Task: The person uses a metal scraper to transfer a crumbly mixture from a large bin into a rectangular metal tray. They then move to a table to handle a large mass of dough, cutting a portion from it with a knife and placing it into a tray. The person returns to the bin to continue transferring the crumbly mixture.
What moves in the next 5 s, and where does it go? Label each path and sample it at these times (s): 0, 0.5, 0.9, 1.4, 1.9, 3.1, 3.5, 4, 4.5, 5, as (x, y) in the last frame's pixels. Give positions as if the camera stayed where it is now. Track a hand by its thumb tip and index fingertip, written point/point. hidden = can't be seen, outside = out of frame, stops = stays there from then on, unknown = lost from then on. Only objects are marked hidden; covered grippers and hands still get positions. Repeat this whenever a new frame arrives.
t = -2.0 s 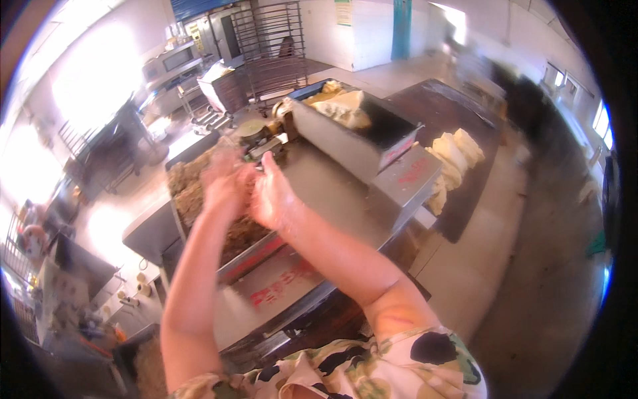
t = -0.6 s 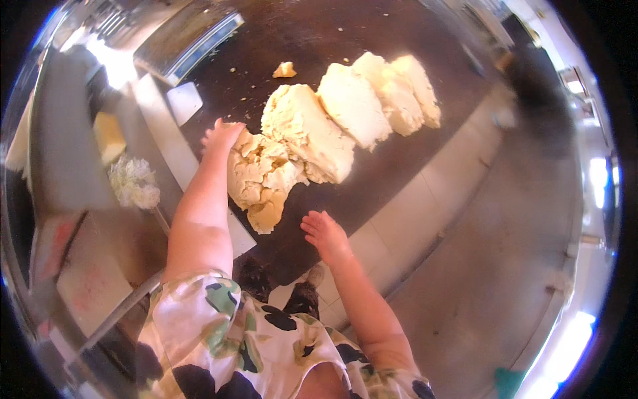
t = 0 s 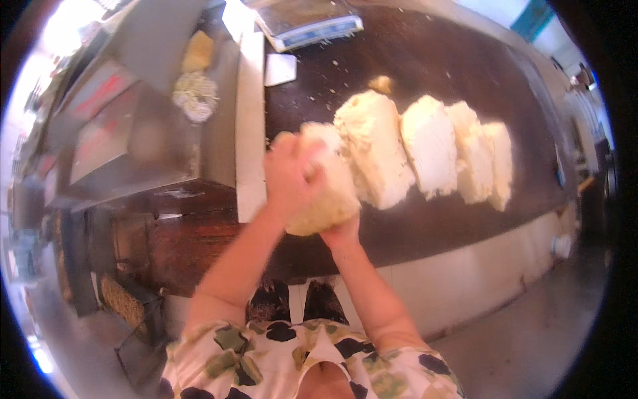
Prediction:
right hand: (355, 193)/(334, 180) (211, 1)/(168, 16) unknown

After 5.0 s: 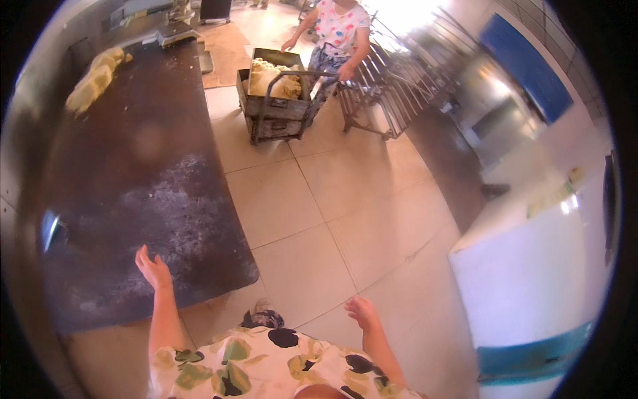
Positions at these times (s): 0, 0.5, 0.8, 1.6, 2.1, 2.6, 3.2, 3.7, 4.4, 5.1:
grey-green rectangular metal bin: (275, 88) (275, 88) (275, 88) (285, 81) (286, 89) (286, 86) (270, 56) (226, 23) (168, 31) (162, 50)
large smooth pale dough mass: (274, 80) (274, 80) (274, 80) (281, 87) (285, 102) (285, 93) (269, 56) (229, 9) (166, 18) (153, 30)
left hand: (160, 253)/(159, 252) (211, 169)/(208, 156) (243, 139)/(243, 130) (274, 136)/(273, 133) (303, 134)/(307, 136) (310, 140)/(312, 143) (288, 102)/(288, 107) (234, 61)/(230, 64) (161, 60)/(159, 60) (131, 54)/(131, 57)
right hand: (360, 298)/(356, 300) (352, 128)/(342, 133) (342, 110)/(332, 113) (313, 142)/(309, 142) (314, 153)/(318, 156) (311, 144)/(312, 146) (290, 106)/(291, 110) (236, 67)/(231, 70) (213, 48)/(211, 53) (200, 52)/(196, 60)

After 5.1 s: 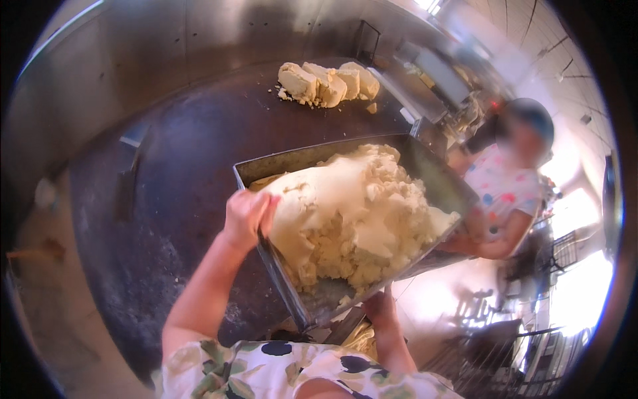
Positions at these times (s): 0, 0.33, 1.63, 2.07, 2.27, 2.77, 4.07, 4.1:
grey-green rectangular metal bin: (349, 224) (331, 154) (386, 78) (384, 102) (403, 114) (473, 180) (480, 340) (478, 342)
large smooth pale dough mass: (349, 214) hidden hidden hidden hidden (365, 112) stops
left hand: (274, 192)/(263, 204) (203, 100)/(203, 106) (383, 79)/(381, 86) (366, 72)/(361, 81) (424, 79)/(420, 88) (541, 244)/(528, 256) outside outside
right hand: (389, 275)/(372, 277) (393, 183)/(395, 175) (454, 51)/(456, 43) (444, 53)/(443, 44) (482, 71)/(483, 61) (586, 215)/(573, 201) outside outside

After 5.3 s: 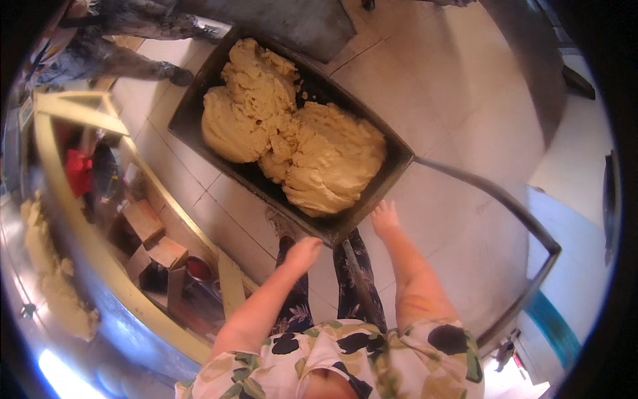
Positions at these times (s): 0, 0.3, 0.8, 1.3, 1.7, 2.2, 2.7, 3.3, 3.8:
dark rectangular metal bin: (291, 135) (295, 134) (291, 130) (272, 138) (261, 145) (177, 198) (75, 383) (86, 375) (74, 372)
large two-lobed yellow dough mass: (291, 135) (295, 134) (289, 130) (271, 133) (260, 146) (181, 202) (77, 383) (84, 374) (75, 372)
left hand: (318, 247)/(318, 242) (345, 244)/(346, 240) (354, 232)/(356, 223) (370, 226)/(372, 215) (353, 252)/(351, 246) (286, 324)/(286, 311) unknown
right hand: (375, 218)/(373, 210) (370, 209)/(368, 198) (377, 202)/(376, 199) (376, 215)/(376, 214) (356, 246)/(358, 239) (294, 315)/(294, 299) outside outside outside

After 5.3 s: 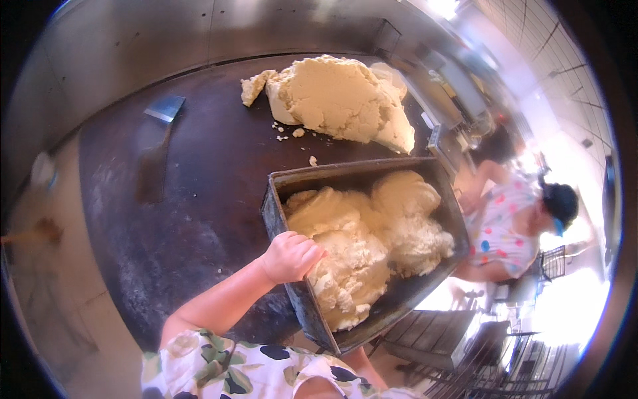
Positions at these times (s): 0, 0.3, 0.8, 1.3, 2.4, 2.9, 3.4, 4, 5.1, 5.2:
dark rectangular metal bin: (364, 247) (358, 235) (346, 105) (370, 102) (391, 158) (432, 234) (450, 360) (400, 359) (367, 365) (329, 335)
large two-lobed yellow dough mass: (364, 239) (378, 240) hidden hidden hidden (365, 174) stops
metal push cart with tubular handle: (352, 332) (352, 332) (352, 332) (352, 332) (352, 332) (352, 332) (352, 332) (352, 332) outside outside
left hand: (323, 254)/(312, 256) (301, 182)/(299, 186) (260, 105)/(259, 105) (277, 83)/(280, 90) (282, 156)/(283, 166) (320, 247)/(322, 246) (412, 377)/(399, 377) outside (335, 383)/(333, 381) (329, 370)/(326, 367)
right hand: (368, 321)/(357, 319) (367, 317)/(353, 315) (404, 130)/(406, 116) (390, 52)/(390, 57) (368, 78)/(381, 89) (446, 199)/(451, 172) (496, 380)/(505, 359) outside stops

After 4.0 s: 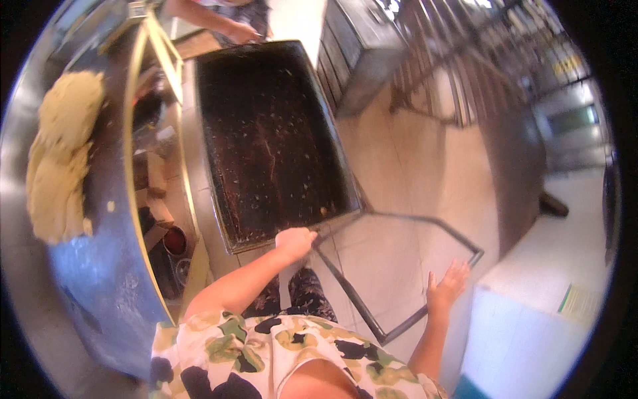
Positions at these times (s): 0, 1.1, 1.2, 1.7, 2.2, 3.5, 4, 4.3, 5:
dark rectangular metal bin: (274, 145) (312, 163) (305, 158) stops
metal push cart with tubular handle: (369, 249) (387, 228) (391, 224) (394, 229) (399, 235) (448, 180) (439, 148) (435, 139) (501, 68)
tall wheeled metal tray rack: (454, 65) (454, 65) (454, 65) (454, 65) (454, 65) (454, 65) (496, 55) (472, 45) (468, 42)
left hand: (317, 234)/(308, 241) (301, 221)/(302, 219) (273, 224)/(273, 222) (244, 276)/(244, 273) (250, 316)/(249, 312) (439, 227)/(439, 213) (447, 214)/(439, 209) (447, 202)/(439, 191) (466, 18)/(454, 17)
right hand: (434, 272)/(456, 256) (442, 273)/(460, 254) (441, 268)/(460, 249) (436, 244)/(460, 233) (428, 242)/(451, 232) (516, 150)/(516, 148) (512, 95)/(514, 89) (496, 89)/(497, 84) (504, 85)/(506, 86)

